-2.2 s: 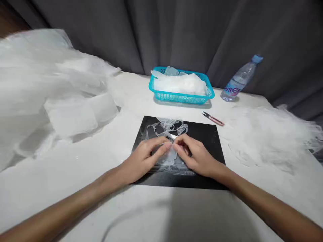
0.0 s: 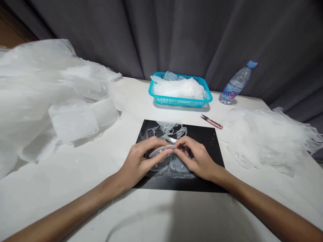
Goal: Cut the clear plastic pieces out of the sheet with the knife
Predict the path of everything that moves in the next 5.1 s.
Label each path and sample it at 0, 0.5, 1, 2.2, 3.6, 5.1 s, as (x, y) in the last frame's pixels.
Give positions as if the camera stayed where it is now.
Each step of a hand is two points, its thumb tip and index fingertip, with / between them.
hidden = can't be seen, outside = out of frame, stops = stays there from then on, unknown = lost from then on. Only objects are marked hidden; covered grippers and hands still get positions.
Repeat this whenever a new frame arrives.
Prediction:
clear square plastic piece: (163, 150) (164, 151) (168, 148) (172, 152) (171, 151) (187, 76)
left hand: (169, 152)/(170, 150) (164, 148)/(167, 145) (164, 145)/(164, 144) (165, 154)/(173, 150) (167, 143)/(161, 145) (170, 174)/(180, 162)
right hand: (176, 151)/(175, 150) (177, 149)/(177, 150) (173, 155)/(176, 154) (180, 149)/(178, 149) (180, 144)/(178, 145) (193, 74)/(191, 76)

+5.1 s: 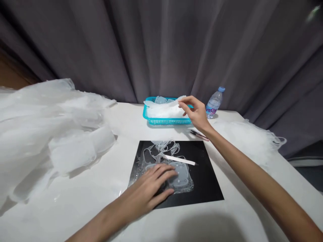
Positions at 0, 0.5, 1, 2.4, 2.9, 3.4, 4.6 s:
white craft knife: (180, 160) (180, 160) (187, 158) (211, 184) (209, 187) (214, 184) (219, 169)
clear square plastic piece: (181, 175) (181, 175) (181, 175) (181, 175) (181, 175) (181, 175) (187, 166)
left hand: (171, 191)/(179, 177) (168, 185)/(178, 174) (174, 209)/(183, 185) (180, 214)/(186, 182) (182, 215)/(186, 181) (182, 220)/(185, 182) (176, 192)/(180, 178)
right hand: (181, 103)/(179, 104) (189, 129)/(190, 128) (192, 169)/(197, 164) (193, 182)/(190, 183) (192, 184)/(188, 185) (196, 182)/(193, 185) (196, 160)/(189, 156)

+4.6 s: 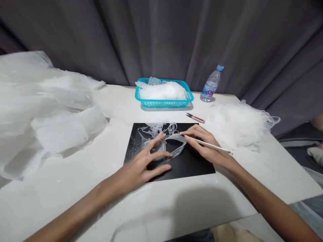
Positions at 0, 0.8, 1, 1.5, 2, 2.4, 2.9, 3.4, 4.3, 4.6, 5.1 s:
white craft knife: (207, 144) (197, 161) (195, 165) (193, 162) (199, 160) (201, 148) (173, 141) (176, 141) (176, 148) (188, 139) (187, 165)
clear square plastic piece: (176, 143) (166, 147) (163, 147) (167, 151) (167, 150) (164, 158) (161, 167) (161, 165) (169, 170) (159, 154) (162, 156)
stringy clear plastic sheet remnant: (159, 132) (157, 132) (156, 133) (158, 133) (158, 133) (159, 134) (155, 135) (163, 138) (164, 144) (160, 135) (160, 135)
left hand: (167, 169)/(171, 157) (171, 149)/(172, 145) (171, 148)/(170, 146) (175, 154)/(173, 150) (173, 151)/(173, 148) (172, 161)/(170, 154) (166, 153)/(164, 160) (162, 158)/(161, 164) (168, 177)/(174, 177) (160, 152)/(159, 152) (161, 155)/(161, 154)
right hand: (186, 139)/(179, 136) (179, 151)/(178, 156) (175, 155)/(178, 159) (179, 154)/(180, 154) (178, 151)/(177, 152) (185, 145)/(183, 144) (157, 149)/(163, 152) (164, 140)/(166, 142) (172, 147)/(167, 135) (181, 136)/(179, 133) (173, 155)/(171, 153)

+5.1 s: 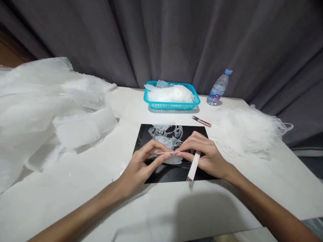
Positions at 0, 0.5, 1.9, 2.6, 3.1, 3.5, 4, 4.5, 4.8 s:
white craft knife: (194, 167) (196, 171) (190, 168) (198, 162) (195, 165) (190, 84) (197, 142) (199, 159) (197, 160)
clear square plastic piece: (171, 157) (172, 156) (167, 159) (170, 151) (168, 154) (178, 90) hidden hidden hidden
clear square plastic piece: (163, 143) (163, 143) (163, 143) (163, 143) (163, 143) (161, 148) (164, 151) (170, 148) (170, 148)
left hand: (168, 155)/(168, 154) (166, 159)/(168, 156) (165, 158)/(165, 160) (163, 156)/(163, 156) (165, 160)/(170, 154) (163, 167)/(168, 156) (166, 181)/(171, 162) (169, 183)/(177, 160) (165, 180)/(176, 160)
right hand: (179, 156)/(178, 154) (183, 156)/(177, 152) (172, 157)/(169, 144) (178, 151)/(176, 139) (176, 154)/(173, 152) (184, 80)/(182, 85) (181, 134)/(178, 142) (179, 159)/(178, 161) (179, 161)/(178, 163)

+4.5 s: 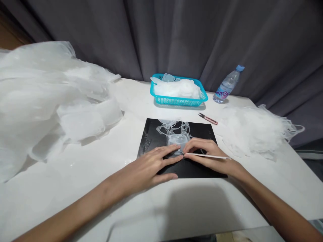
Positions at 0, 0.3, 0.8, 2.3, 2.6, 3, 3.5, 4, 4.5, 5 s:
white craft knife: (208, 156) (206, 157) (204, 163) (199, 173) (223, 128) (209, 180) (197, 153) (195, 136) (201, 147) (197, 157)
clear square plastic piece: (178, 143) (178, 143) (178, 143) (176, 142) (194, 123) (174, 145) (178, 158) (181, 151) (171, 144) (173, 154)
stringy clear plastic sheet remnant: (175, 131) (175, 131) (175, 131) (180, 133) (183, 139) (180, 133) (179, 133) (183, 137) (184, 137) (180, 133)
left hand: (176, 178)/(184, 156) (172, 176)/(183, 156) (175, 179)/(182, 157) (178, 150)/(174, 157) (173, 151)/(171, 157) (176, 140)/(175, 147) (179, 150)/(179, 154) (174, 150)/(174, 155) (171, 134)/(165, 139) (184, 156)/(180, 149)
right hand: (187, 155)/(186, 157) (187, 157)/(186, 159) (188, 159)/(184, 160) (180, 158)/(173, 153) (207, 117)/(202, 120) (182, 171)/(172, 161) (178, 145)/(180, 149) (190, 128)/(192, 134) (183, 145)/(183, 137) (184, 151)/(179, 143)

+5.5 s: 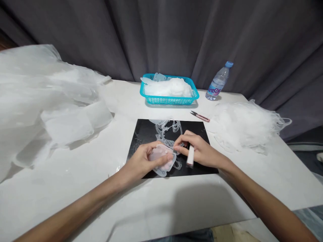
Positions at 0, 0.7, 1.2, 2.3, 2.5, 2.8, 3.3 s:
white craft knife: (191, 156) (186, 147) (269, 100) (219, 127) (207, 133) (204, 134) (201, 138)
stringy clear plastic sheet remnant: (169, 134) (172, 128) (259, 97) hidden hidden hidden hidden
left hand: (174, 158)/(170, 158) (170, 161)/(171, 160) (169, 162)/(163, 156) (102, 110)/(93, 106) unknown
right hand: (175, 146)/(175, 149) (181, 137)/(180, 132) (257, 97)/(259, 101) (218, 111)/(218, 110) (206, 118)/(206, 117) (202, 121)/(201, 120) (199, 124)/(198, 123)

